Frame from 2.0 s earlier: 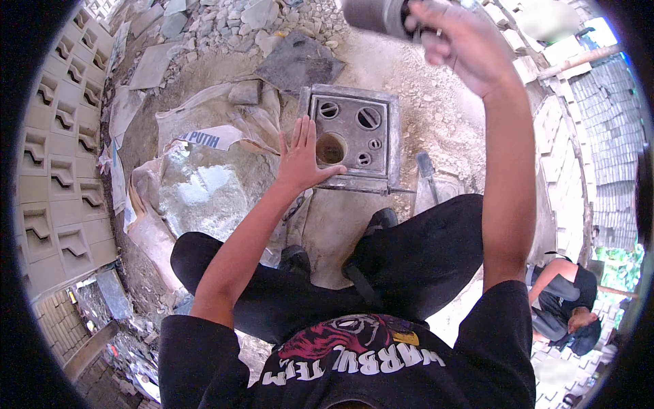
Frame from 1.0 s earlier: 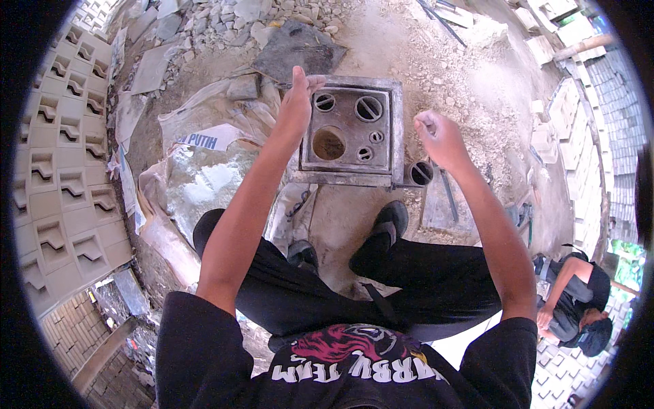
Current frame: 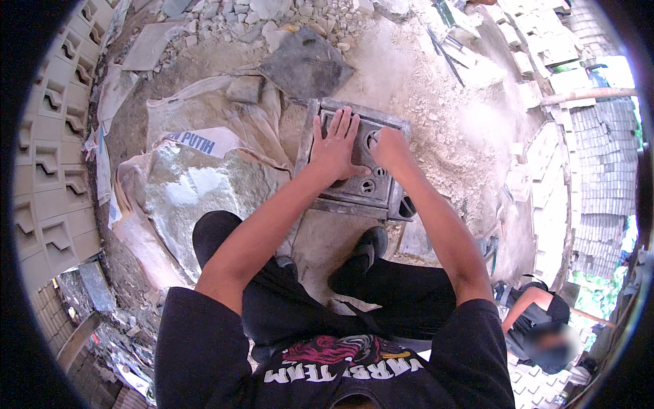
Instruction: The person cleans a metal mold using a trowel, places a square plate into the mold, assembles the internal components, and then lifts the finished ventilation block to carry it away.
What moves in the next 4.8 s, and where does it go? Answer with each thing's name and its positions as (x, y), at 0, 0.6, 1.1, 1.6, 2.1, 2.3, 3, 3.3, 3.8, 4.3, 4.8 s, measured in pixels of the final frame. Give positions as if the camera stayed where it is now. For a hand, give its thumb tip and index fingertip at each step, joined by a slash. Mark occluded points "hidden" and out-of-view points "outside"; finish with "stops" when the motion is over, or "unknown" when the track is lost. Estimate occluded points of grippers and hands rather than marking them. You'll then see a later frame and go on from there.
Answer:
medium metal cylinder insert: (376, 142) (384, 142) (445, 122) (415, 177) stops
right hand: (377, 144)/(381, 142) (390, 136)/(396, 135) (458, 116)/(465, 131) (420, 162)/(424, 162) (379, 176)/(384, 161) (378, 175)/(386, 164) (377, 178)/(385, 159) (379, 179)/(388, 163) (384, 182)/(386, 161) (385, 182)/(391, 164) (389, 181)/(397, 162)

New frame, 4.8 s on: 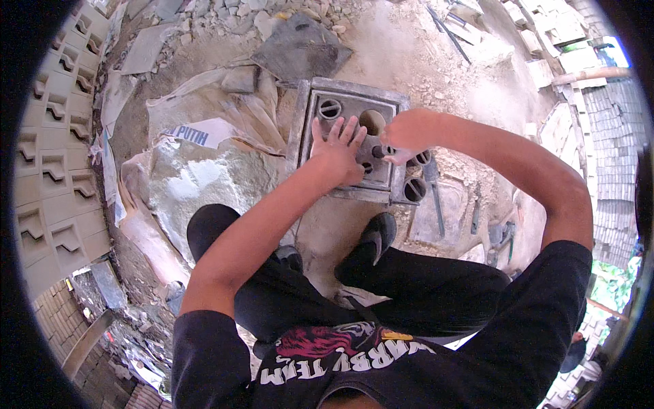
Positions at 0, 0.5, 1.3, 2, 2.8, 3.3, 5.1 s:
thin metal tube insert: (383, 151) (380, 149) (379, 154) (452, 108) (419, 159) hidden hidden
small metal tube insert: (367, 168) (367, 168) (367, 168) (367, 168) (367, 168) (367, 166) (414, 111)
left hand: (358, 169)/(361, 128) (355, 170)/(360, 126) (368, 184)/(361, 134) (378, 181)/(371, 133) (348, 125)/(354, 102) (348, 121)/(351, 106) (348, 175)/(345, 122)
right hand: (390, 162)/(399, 140) (384, 160)/(398, 143) (376, 167)/(390, 161) (449, 114)/(462, 124) (404, 153)/(414, 147) (358, 165)/(374, 154) (427, 119)/(452, 99)

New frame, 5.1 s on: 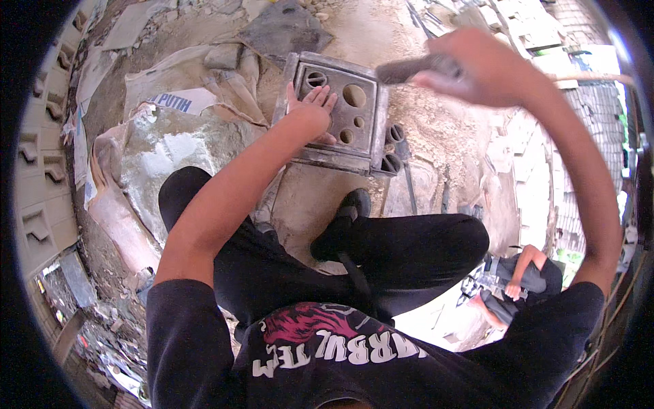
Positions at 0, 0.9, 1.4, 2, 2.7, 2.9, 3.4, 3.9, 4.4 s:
small metal tube insert: (414, 70) (414, 148) hidden hidden hidden hidden hidden hidden hidden
left hand: (333, 146)/(333, 97) (343, 118)/(339, 82) (296, 92)/(282, 52) (309, 107)/(298, 55) (311, 108)/(297, 55) stops
right hand: (422, 80)/(442, 69) (412, 129)/(419, 128) (323, 88)/(336, 75) (315, 91)/(335, 72) (319, 92)/(333, 75) (327, 84)/(331, 75) (330, 84)/(327, 81) (334, 83)/(324, 76) (333, 78)/(328, 65)

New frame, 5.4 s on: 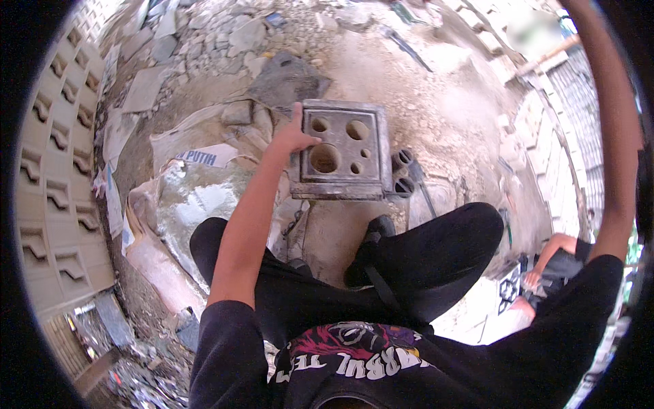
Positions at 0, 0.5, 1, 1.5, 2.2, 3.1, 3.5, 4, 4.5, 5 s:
narrow metal cylinder insert: (382, 147) (408, 159) (409, 165) (410, 171) stops
left hand: (319, 141)/(294, 103) (301, 137)/(277, 112) (308, 139)/(280, 116) (377, 171)/(376, 146) (378, 170)/(376, 146) (354, 176)/(363, 149) (350, 174)/(356, 150) (364, 177)/(364, 149) (358, 186)/(359, 159) (324, 167)/(310, 143)
right hand: outside (410, 155)/(415, 146) (380, 177)/(381, 175) (370, 197)/(371, 187) (372, 195)/(373, 178) (368, 199)/(373, 193) (370, 202)/(369, 195) (357, 201)/(357, 180) (365, 197)/(370, 181) (362, 201)/(363, 191)

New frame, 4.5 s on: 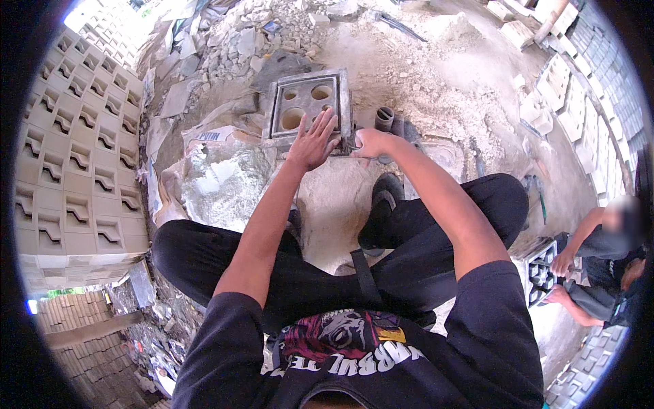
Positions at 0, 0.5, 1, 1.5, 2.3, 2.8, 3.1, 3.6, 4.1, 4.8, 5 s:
L-shaped metal mold wall: (343, 72) (343, 72) (343, 72) (343, 72) (343, 72) (341, 74) (332, 71) stops
left hand: (337, 141)/(334, 116) (302, 126)/(288, 108) (325, 132)/(315, 108) (329, 136)/(325, 112) (259, 96)/(257, 101) (275, 87)/(276, 93) (276, 90)/(278, 100) (273, 92)/(272, 94) (274, 90)/(274, 81) (277, 80)/(280, 90) (280, 71)/(289, 81)
right hand: (353, 156)/(361, 142) (353, 161)/(358, 154) (354, 154)/(363, 155) (333, 209)/(342, 208) (334, 71)/(344, 70) (317, 62)/(331, 75) (313, 63)/(328, 76) (313, 62)/(326, 74) (314, 63)/(331, 74) stops

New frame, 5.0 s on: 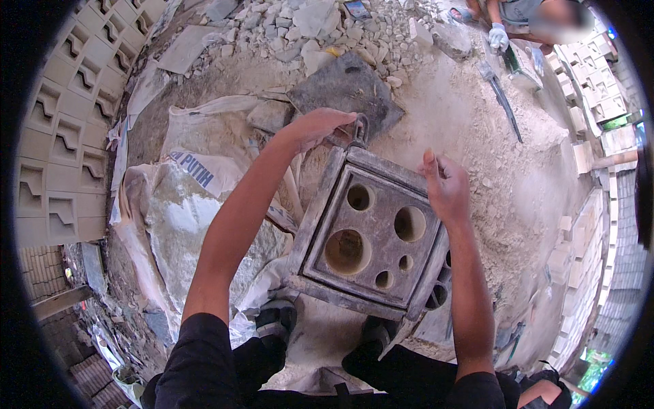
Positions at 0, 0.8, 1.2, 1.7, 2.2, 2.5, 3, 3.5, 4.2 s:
L-shaped metal mold wall: (441, 187) (444, 181) (446, 183) (466, 185) (539, 213) (558, 253) (506, 294) (498, 296) (498, 296)
L-shaped metal mold wall with latches: (292, 277) (306, 286) (306, 286) (306, 286) (306, 286) (306, 286) (306, 286) (306, 286) (296, 290)
left hand: (355, 111)/(358, 130) (379, 151)/(368, 143) (393, 162)/(381, 150) (421, 158)/(408, 142) (513, 185)/(507, 160) (533, 242)/(529, 222) (464, 309)/(478, 286) (479, 280)/(486, 259) (311, 164)/(301, 163)
right hand: (426, 155)/(436, 177) (457, 200)/(453, 211) (434, 227)/(426, 237) (452, 228)/(445, 241) (509, 265)/(509, 266) (530, 289)/(530, 286) (481, 311)/(481, 307) (496, 280)/(511, 278) (416, 279)/(389, 289)

